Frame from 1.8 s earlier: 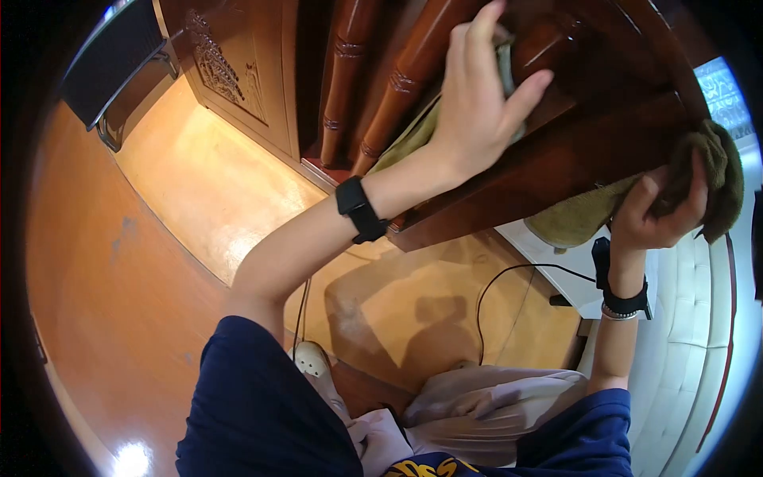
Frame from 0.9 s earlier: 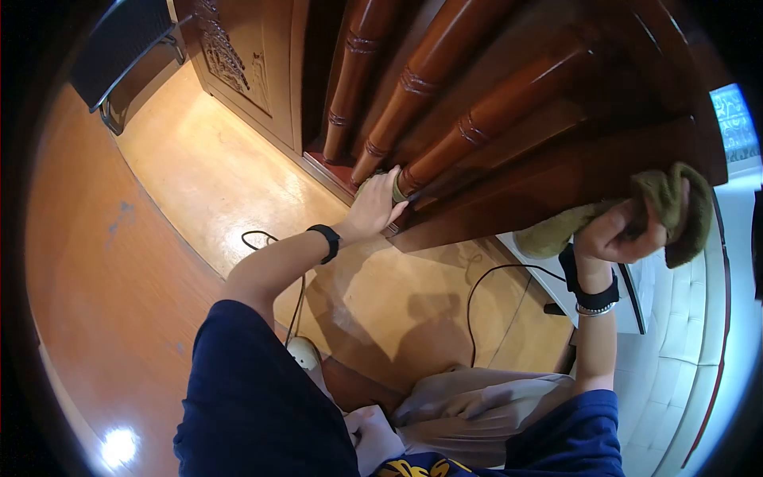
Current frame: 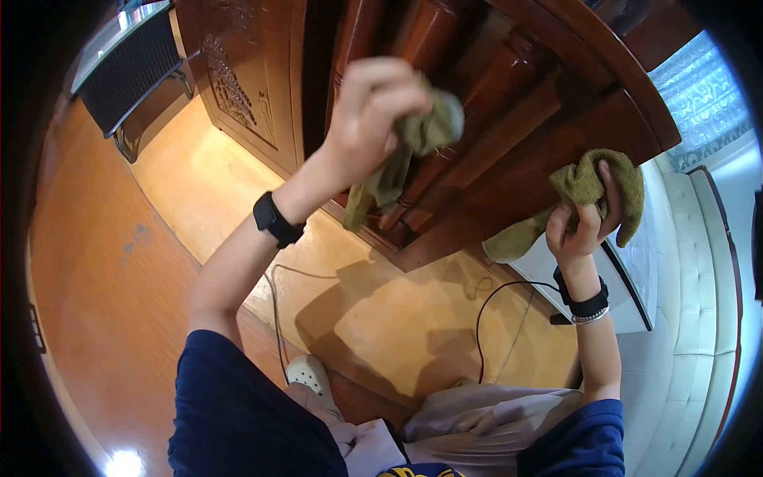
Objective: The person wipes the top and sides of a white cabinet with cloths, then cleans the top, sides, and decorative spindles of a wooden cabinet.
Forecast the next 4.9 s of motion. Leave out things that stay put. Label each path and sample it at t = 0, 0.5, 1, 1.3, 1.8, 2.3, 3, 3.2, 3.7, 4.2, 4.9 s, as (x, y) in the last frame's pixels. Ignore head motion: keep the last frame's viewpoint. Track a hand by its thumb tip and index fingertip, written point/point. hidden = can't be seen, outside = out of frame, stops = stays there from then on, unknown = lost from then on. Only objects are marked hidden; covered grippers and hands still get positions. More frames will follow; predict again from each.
olive green cloth: (411, 137) (431, 91) (401, 133) (371, 201) (375, 192) (352, 110) (388, 143) (371, 181) (362, 205) (395, 135) (366, 197)
olive green cloth: (590, 191) (590, 194) (593, 192) (586, 192) (587, 194) (588, 203) (578, 201) (577, 201) (574, 198) (571, 203) (573, 205)
left hand: (409, 104)/(423, 93) (456, 36)/outside (409, 104)/(379, 57) (363, 187)/(358, 156) (363, 170)/(368, 134) (423, 70)/(401, 11) (401, 127)/(379, 88) (391, 170)/(362, 134) (377, 193)/(355, 159) (423, 119)/(363, 59) (378, 190)/(357, 151)
right hand: (564, 197)/(569, 189) (570, 193)/(567, 180) (569, 199)/(568, 177) (563, 201)/(577, 181) (567, 201)/(576, 183) (562, 209)/(572, 193) (549, 212)/(568, 194) (551, 207)/(568, 190) (550, 205)/(558, 189) (550, 205)/(552, 191) (550, 207)/(546, 191)

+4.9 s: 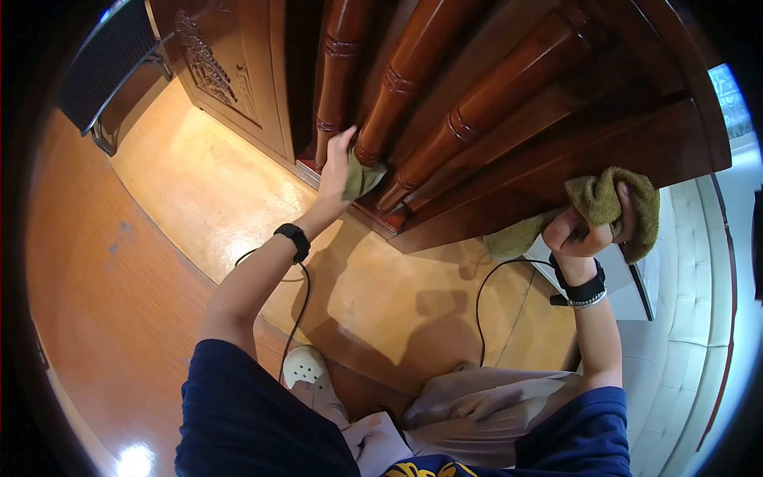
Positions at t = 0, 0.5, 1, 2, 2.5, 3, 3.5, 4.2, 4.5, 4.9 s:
olive green cloth: (361, 178) (374, 161) (366, 179) (356, 190) (363, 155) (390, 66) (368, 144) (350, 189) (354, 192) (345, 224)
olive green cloth: (602, 206) (596, 207) (594, 208) (590, 209) (589, 209) (546, 161) (457, 129) (379, 218) (371, 233) (366, 306)
left hand: (374, 169)/(350, 127) (388, 140)/(348, 90) (374, 158)/(358, 121) (368, 181)/(353, 147) (370, 135)/(354, 94) outside (394, 144)/(363, 100) (348, 180)/(352, 154) (343, 180)/(350, 154) (335, 223)/(339, 197)
right hand: (575, 204)/(575, 188) (565, 206)/(563, 189) (561, 209)/(565, 193) (552, 204)/(552, 188) (566, 211)/(568, 197) (562, 109)/(669, 88) (429, 114)/(503, 121) (375, 222)/(405, 206) (369, 251)/(380, 227) (367, 299)/(380, 272)

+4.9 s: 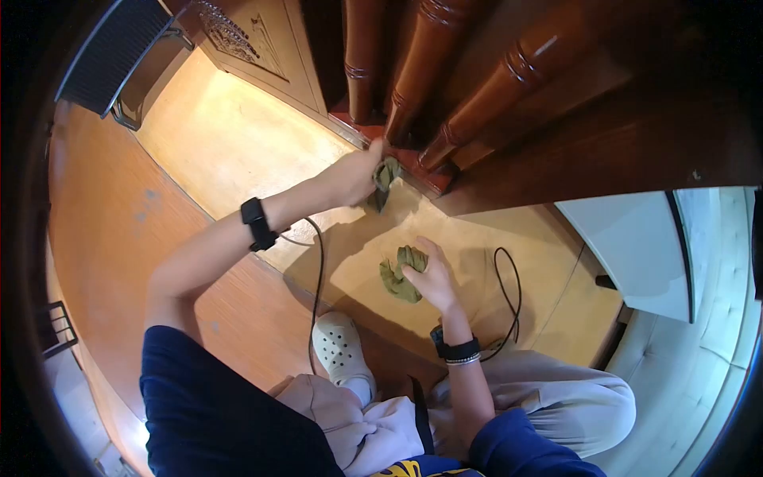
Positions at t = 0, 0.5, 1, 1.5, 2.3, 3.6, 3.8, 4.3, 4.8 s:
olive green cloth: (383, 181) (416, 218) (457, 189) (468, 270) (432, 194) (375, 64) (375, 66) (356, 57) outside
olive green cloth: (404, 273) (404, 279) (486, 293) (503, 316) (549, 251) (494, 195) (444, 210) (493, 229) (718, 184)
left hand: (371, 180)/(376, 152) (421, 216)/(446, 193) (440, 144)/(469, 116) (407, 214)/(426, 200) (433, 178)/(454, 176) (411, 99)/(403, 79) (415, 102)/(408, 81) (406, 87)/(375, 47) outside
right hand: (405, 266)/(421, 236) (405, 277)/(404, 270) (522, 259)/(515, 260) (564, 267)/(526, 253) (578, 237)/(599, 223) (473, 196)/(459, 182) (461, 239)/(456, 232) (504, 231)/(493, 218) unknown

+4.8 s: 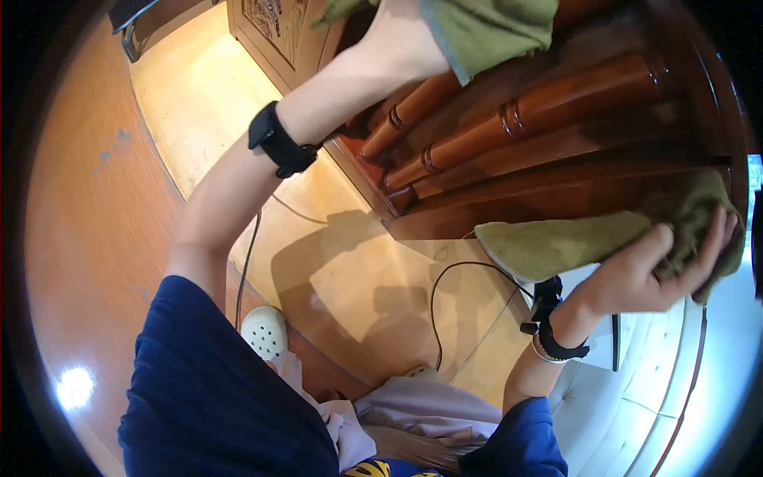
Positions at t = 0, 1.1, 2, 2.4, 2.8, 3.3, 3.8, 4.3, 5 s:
olive green cloth: (486, 30) outside (340, 119) (392, 34) outside (379, 61) (342, 120) (385, 78) (422, 89)
olive green cloth: (650, 233) (501, 233) (495, 230) (446, 238) (561, 173) (503, 117) (380, 184) (376, 201) (375, 210)
left hand: (533, 34)/outside outside (372, 116)/(360, 86) (433, 42)/(417, 10) outside (406, 75)/(399, 42) (373, 119)/(364, 91) (410, 104)/(414, 66) (452, 114)/(458, 82)
right hand: (670, 231)/(713, 208) (488, 228)/(479, 212) (479, 223)/(475, 209) (429, 233)/(425, 218) (573, 175)/(648, 187) (500, 105)/(583, 133) (385, 186)/(422, 185) (385, 211)/(413, 194) (379, 224)/(397, 197)

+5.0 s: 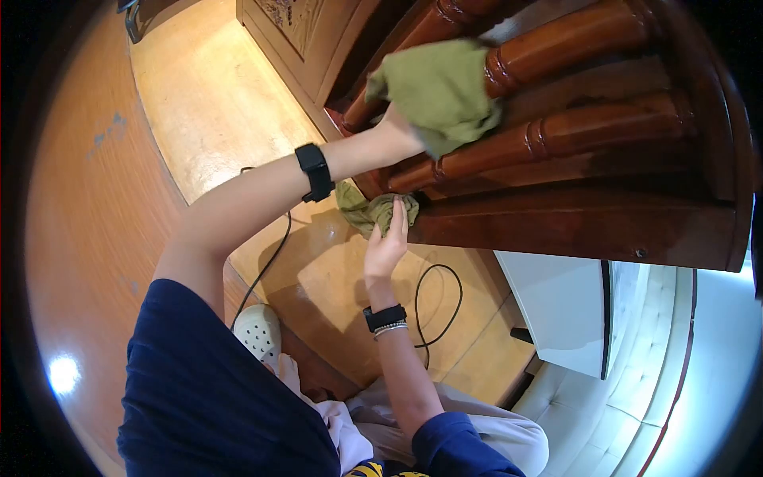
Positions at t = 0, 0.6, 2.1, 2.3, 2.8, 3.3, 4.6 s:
olive green cloth: (439, 93) (363, 150) (378, 139) (363, 153) (354, 152) (335, 182) (355, 144)
olive green cloth: (377, 211) (547, 176) (399, 190) (395, 191) (377, 203) (375, 218) (347, 184)
left hand: (467, 121)/(476, 89) (383, 162)/(388, 143) (403, 153)/(406, 120) (387, 163)/(392, 136) (372, 162)/(373, 148) (349, 201)/(363, 169) (386, 158)/(369, 145)
right hand: (380, 225)/(400, 200) (551, 167)/(612, 167) (383, 184)/(424, 184) (382, 187)/(423, 186) (387, 197)/(425, 187) (363, 238)/(379, 210) (370, 173)/(400, 152)

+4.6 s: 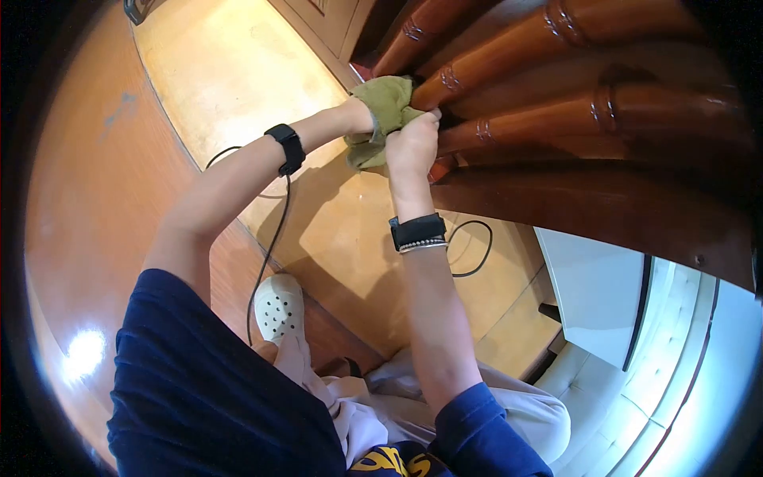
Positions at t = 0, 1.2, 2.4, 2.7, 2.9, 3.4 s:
olive green cloth: (384, 101) (400, 145) (394, 140) stops
olive green cloth: (376, 145) (428, 179) (417, 170) (417, 173) (412, 175) (410, 176)
left hand: (420, 117)/(400, 102) (424, 159)/(419, 140) (412, 167)/(417, 146) (412, 168)/(417, 147) (412, 169)/(417, 147) (409, 165)/(426, 140)
right hand: (402, 133)/(435, 111) (434, 179)/(455, 167) (416, 175)/(448, 163) (424, 167)/(453, 151) (433, 151)/(456, 145) (407, 187)/(453, 166)

